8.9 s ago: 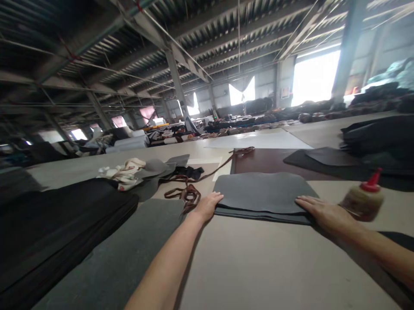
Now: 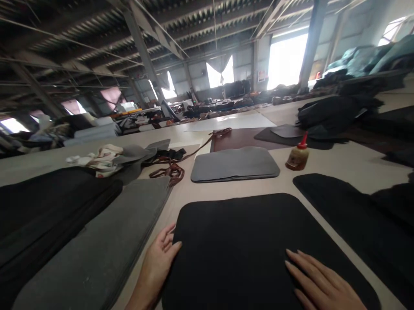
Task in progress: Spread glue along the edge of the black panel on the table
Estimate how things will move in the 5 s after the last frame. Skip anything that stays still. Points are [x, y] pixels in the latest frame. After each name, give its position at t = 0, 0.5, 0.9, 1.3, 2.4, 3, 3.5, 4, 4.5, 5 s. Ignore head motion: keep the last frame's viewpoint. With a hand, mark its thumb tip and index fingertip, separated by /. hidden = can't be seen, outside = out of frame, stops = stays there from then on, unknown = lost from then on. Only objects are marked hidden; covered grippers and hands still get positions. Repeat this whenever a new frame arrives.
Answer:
black rounded panel: [249, 254] [241, 240] [236, 237] [237, 233] stops
glue bottle with red nozzle: [298, 157] [298, 157] [298, 157] [298, 157] hidden [266, 171] [207, 227] [189, 247] [184, 251] [184, 220]
left hand: [183, 238]/[176, 224] [177, 226]/[174, 215] [178, 223]/[176, 215] [230, 277]/[228, 242] unknown
right hand: [295, 290]/[282, 261] [287, 271]/[274, 252] [292, 263]/[277, 245] [293, 268]/[277, 254] unknown

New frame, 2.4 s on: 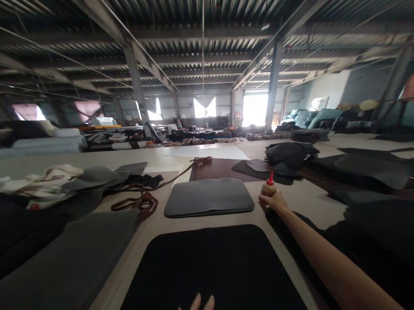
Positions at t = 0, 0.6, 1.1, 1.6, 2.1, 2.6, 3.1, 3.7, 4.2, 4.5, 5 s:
glue bottle with red nozzle: hidden [243, 208] [177, 287] outside outside [149, 277] [167, 231] [194, 218] [243, 217] [265, 216] [281, 224]

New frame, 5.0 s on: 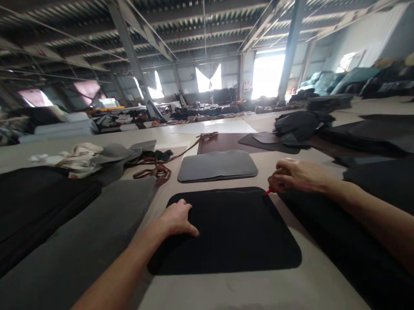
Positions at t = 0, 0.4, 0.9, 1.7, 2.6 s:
glue bottle with red nozzle: [279, 183] [312, 215] [341, 256] [227, 235] [186, 232]
left hand: [198, 237]/[191, 210] [198, 235]/[191, 209] [199, 234]/[191, 208] [181, 217]/[191, 206] [182, 215]/[190, 208]
right hand: [276, 175]/[279, 173] [306, 205]/[306, 202] [336, 248]/[330, 240] [221, 228]/[222, 221] [185, 226]/[185, 219]

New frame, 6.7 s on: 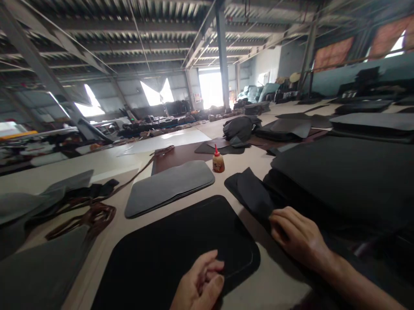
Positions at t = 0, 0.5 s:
black fabric piece: [257, 200] [242, 229]
left hand: [219, 272]/[217, 253] [225, 218]/[227, 220]
right hand: [273, 223]/[269, 223] [259, 247]/[257, 254]

